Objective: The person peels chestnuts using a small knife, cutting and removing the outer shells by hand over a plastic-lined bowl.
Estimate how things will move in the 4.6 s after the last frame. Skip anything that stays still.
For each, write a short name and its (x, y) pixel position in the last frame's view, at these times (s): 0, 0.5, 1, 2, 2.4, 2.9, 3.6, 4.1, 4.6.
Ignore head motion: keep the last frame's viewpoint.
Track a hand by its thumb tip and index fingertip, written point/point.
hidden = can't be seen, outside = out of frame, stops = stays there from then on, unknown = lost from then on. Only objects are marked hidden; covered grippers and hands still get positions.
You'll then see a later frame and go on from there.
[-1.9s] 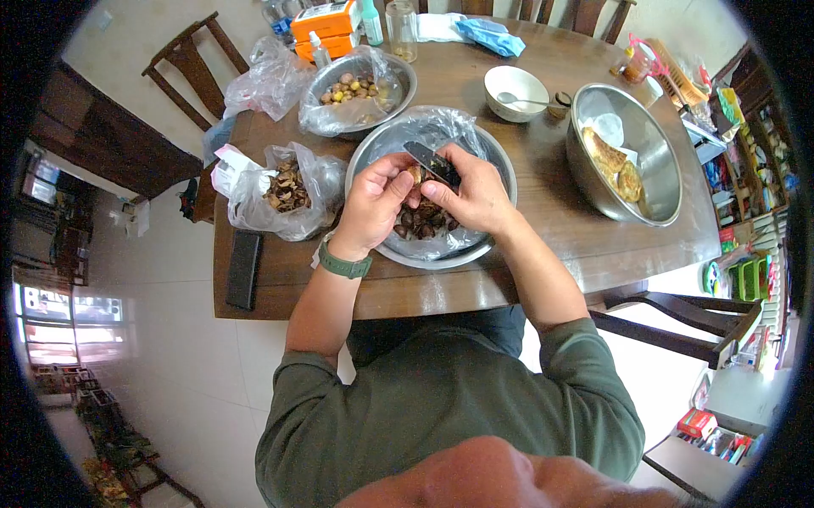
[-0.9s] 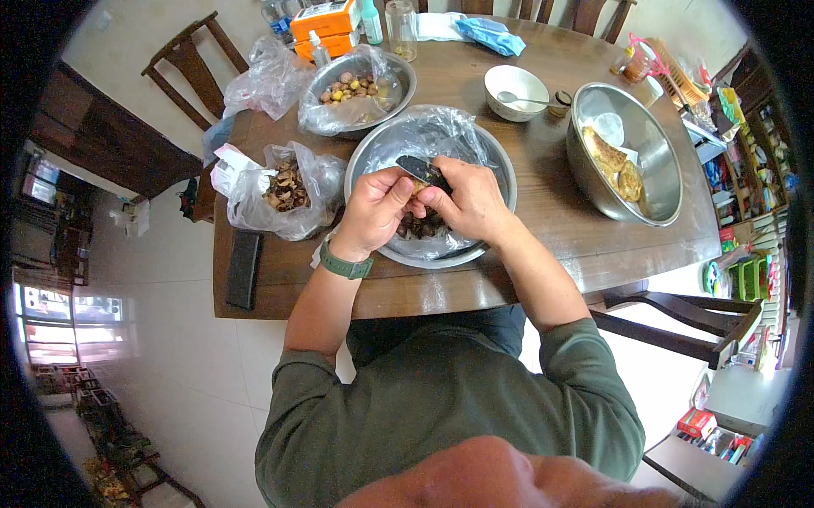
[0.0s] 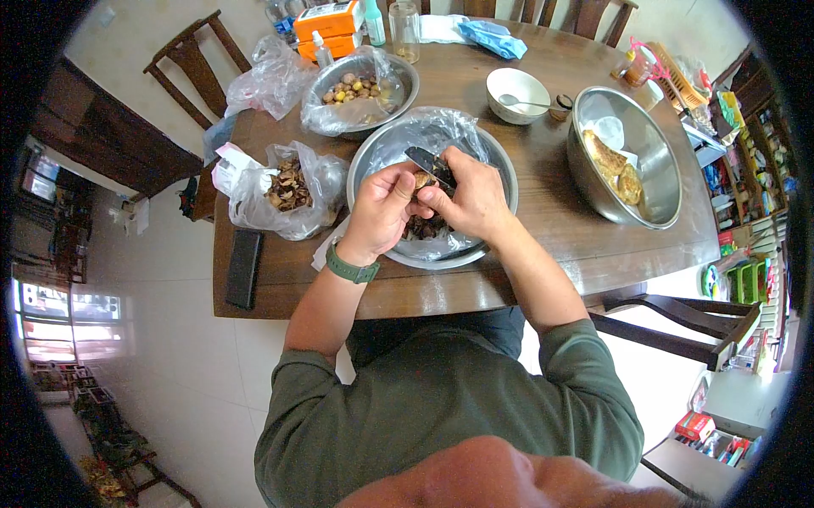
left hand: (403, 173)/(427, 169) (405, 176)/(425, 176) (403, 172)/(424, 176) (402, 167)/(423, 170) (407, 167)/(426, 175) (408, 170)/(426, 185) (412, 179)/(427, 198) (411, 176)/(427, 193) (406, 167)/(423, 189)

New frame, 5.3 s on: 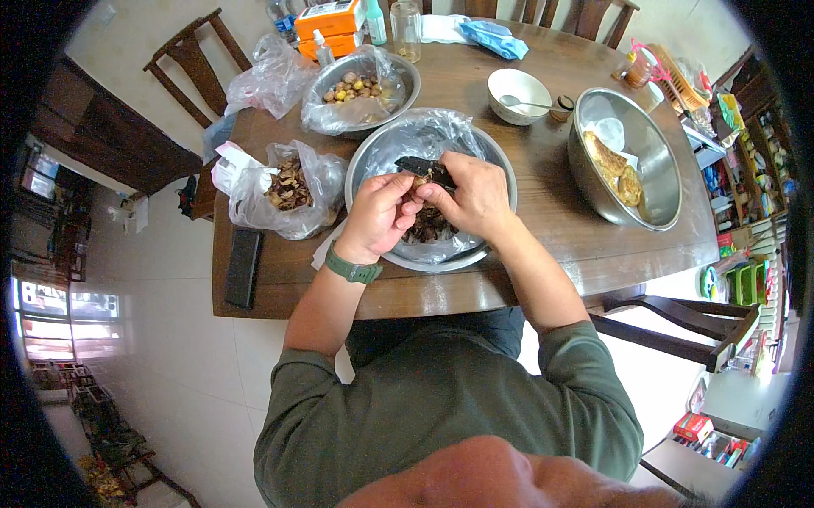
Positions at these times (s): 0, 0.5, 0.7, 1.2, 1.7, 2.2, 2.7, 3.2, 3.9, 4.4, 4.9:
small black knife: (430, 170) (437, 171) (443, 169) (427, 176) (447, 168) (453, 172) (467, 167) (482, 142) (501, 159) (530, 136) (495, 137)
peeled tan chestnut: (418, 183) (418, 179) (416, 176) (415, 188) (424, 180) (419, 185) (407, 176) (369, 129) hidden hidden hidden
left hand: (406, 171)/(419, 183) (401, 168)/(414, 181) (398, 164)/(415, 178) (402, 170)/(415, 182) (408, 165)/(424, 183) (407, 167)/(420, 193) (396, 161)/(411, 185) (367, 131)/(365, 132) (409, 94)/(401, 85) (471, 187)/(467, 175) (433, 156)/(438, 135)
right hand: (416, 192)/(449, 176) (423, 189)/(449, 177) (426, 185)/(449, 170) (418, 197)/(441, 176) (428, 186)/(442, 171) (434, 185)/(437, 178) (445, 178)/(452, 176) (456, 157)/(465, 153) (497, 132)/(490, 131) (520, 124)/(516, 123) (471, 147)/(475, 139)

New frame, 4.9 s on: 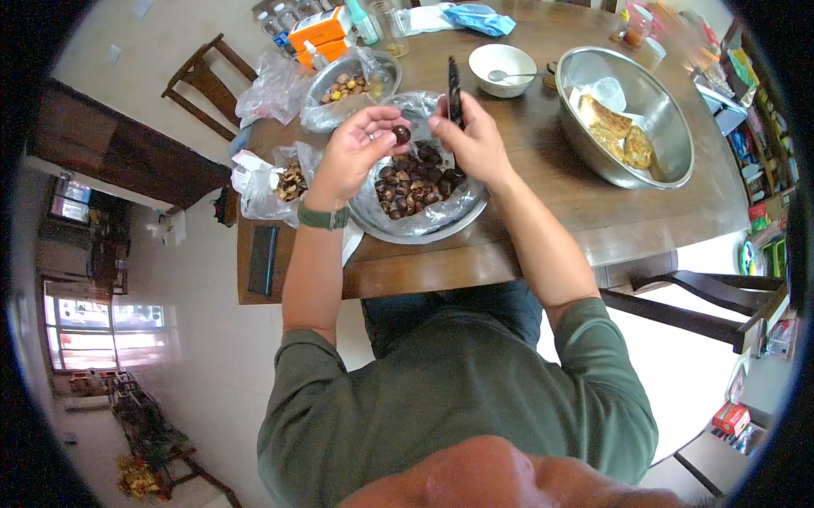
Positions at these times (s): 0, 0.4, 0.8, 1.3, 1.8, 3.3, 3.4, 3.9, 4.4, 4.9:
small black knife: (455, 107) (425, 125) (422, 131) (422, 128) (416, 126) (401, 146) stops
dark brown chestnut: (401, 133) (402, 145) (400, 151) (399, 151) (396, 151) (394, 155) stops
left hand: (394, 134)/(399, 115) (395, 151)/(396, 124) (394, 159)/(391, 129) (395, 160)/(391, 130) (387, 156)/(391, 131) (389, 161)/(395, 150) (390, 163)/(396, 153) (389, 162)/(395, 157) (388, 158)/(396, 154) (385, 160)/(399, 151)
right hand: (431, 120)/(438, 113) (407, 154)/(413, 134) (403, 161)/(410, 138) (404, 161)/(407, 134) (408, 153)/(407, 135) (394, 168)/(416, 150) (393, 170)/(416, 152) (392, 170)/(414, 155) (392, 168)/(414, 156) (390, 175)/(412, 159)

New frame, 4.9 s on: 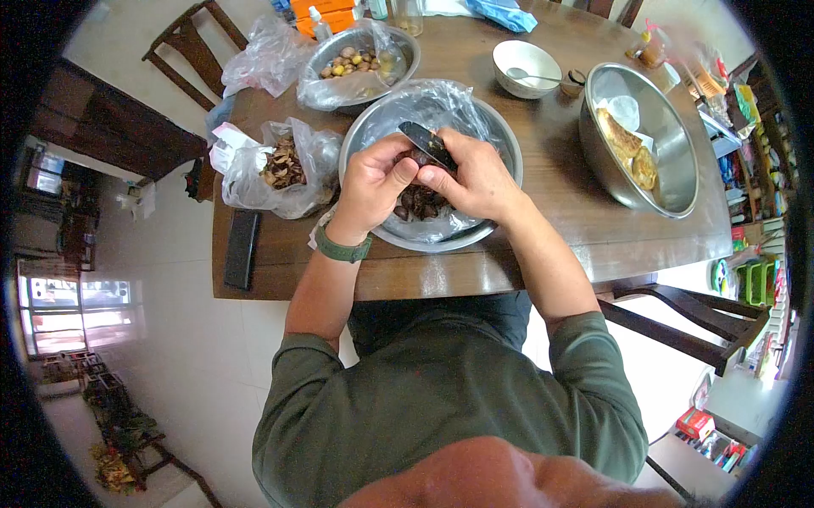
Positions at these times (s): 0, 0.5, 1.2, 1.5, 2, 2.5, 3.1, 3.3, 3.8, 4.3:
left hand: (416, 158)/(428, 147) (414, 160)/(425, 165) (415, 160)/(426, 148) (414, 163)/(425, 154) (417, 163)/(426, 160) (418, 160)/(425, 149) stops

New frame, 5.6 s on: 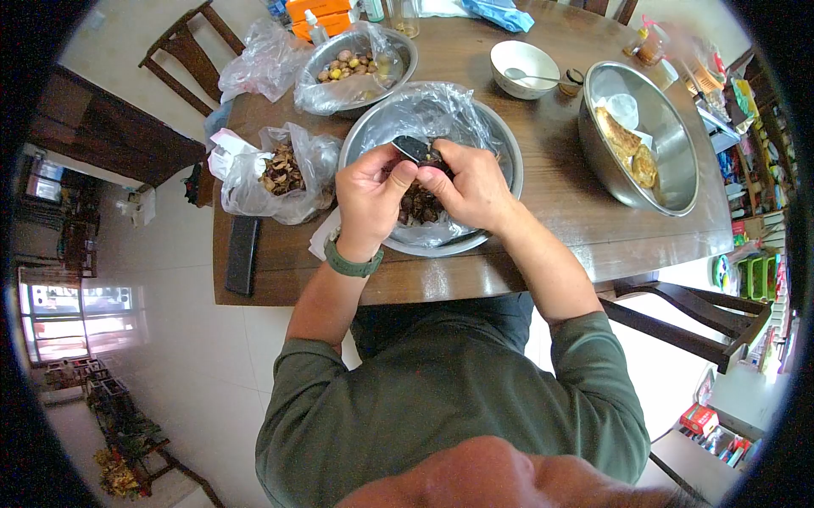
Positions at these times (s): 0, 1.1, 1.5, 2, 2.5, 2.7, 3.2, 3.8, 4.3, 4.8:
small black knife: (424, 154) (440, 146) (438, 147) (432, 150) (429, 155) (427, 157) (422, 156) (424, 154) (422, 149) (419, 148)
left hand: (415, 164)/(419, 148) (410, 165)/(418, 130) (401, 159)/(423, 139) (409, 162)/(417, 145) (409, 164)/(417, 156) (407, 161)/(420, 158) (402, 157)/(415, 147) (409, 164)/(409, 151) (414, 168)/(405, 160) (417, 164)/(401, 158)
right hand: (416, 174)/(436, 169) (420, 172)/(443, 152) (422, 171)/(438, 152) (417, 177)/(443, 155) (415, 183)/(440, 165) (414, 182)/(433, 166) (411, 180)/(435, 165) (413, 181)/(437, 166) stops

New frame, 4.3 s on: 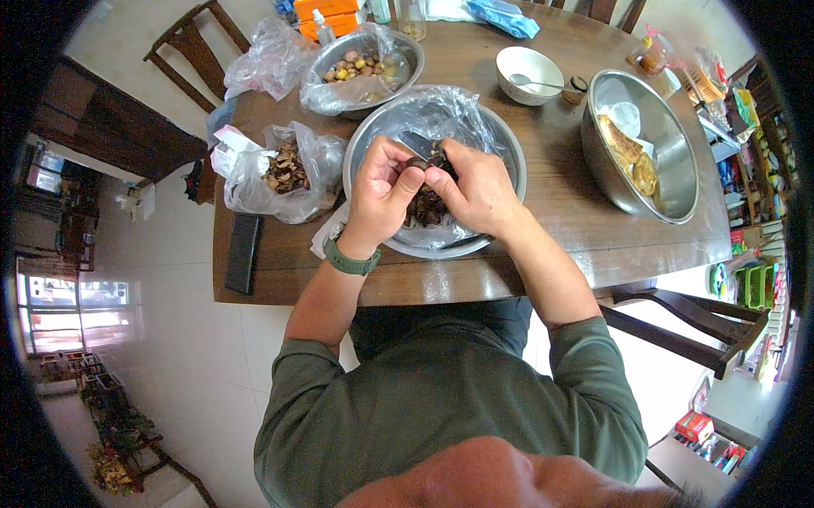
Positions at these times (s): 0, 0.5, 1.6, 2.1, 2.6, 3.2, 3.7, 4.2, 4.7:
small black knife: (429, 151) (426, 151) (433, 148) (451, 166) (447, 154) (443, 149) (460, 143) (438, 156) (442, 151)
dark brown chestnut: (417, 165) (415, 163) (417, 156) (411, 142) (424, 159) (423, 161) (429, 163) (402, 138) (419, 154)
left hand: (421, 170)/(411, 162) (424, 166)/(408, 160) (416, 161)/(426, 150) (408, 151)/(414, 123) (430, 170)/(427, 140) (427, 178)/(431, 152) (431, 172)/(435, 142) (405, 148)/(410, 122) (419, 160)/(427, 133)
right hand: (422, 174)/(449, 168) (421, 172)/(448, 168) (424, 167)/(451, 162) (430, 181)/(456, 159) (424, 180)/(455, 161) (425, 175)/(456, 163) (438, 160)/(444, 151) (432, 181)/(434, 167) (428, 169)/(449, 159)

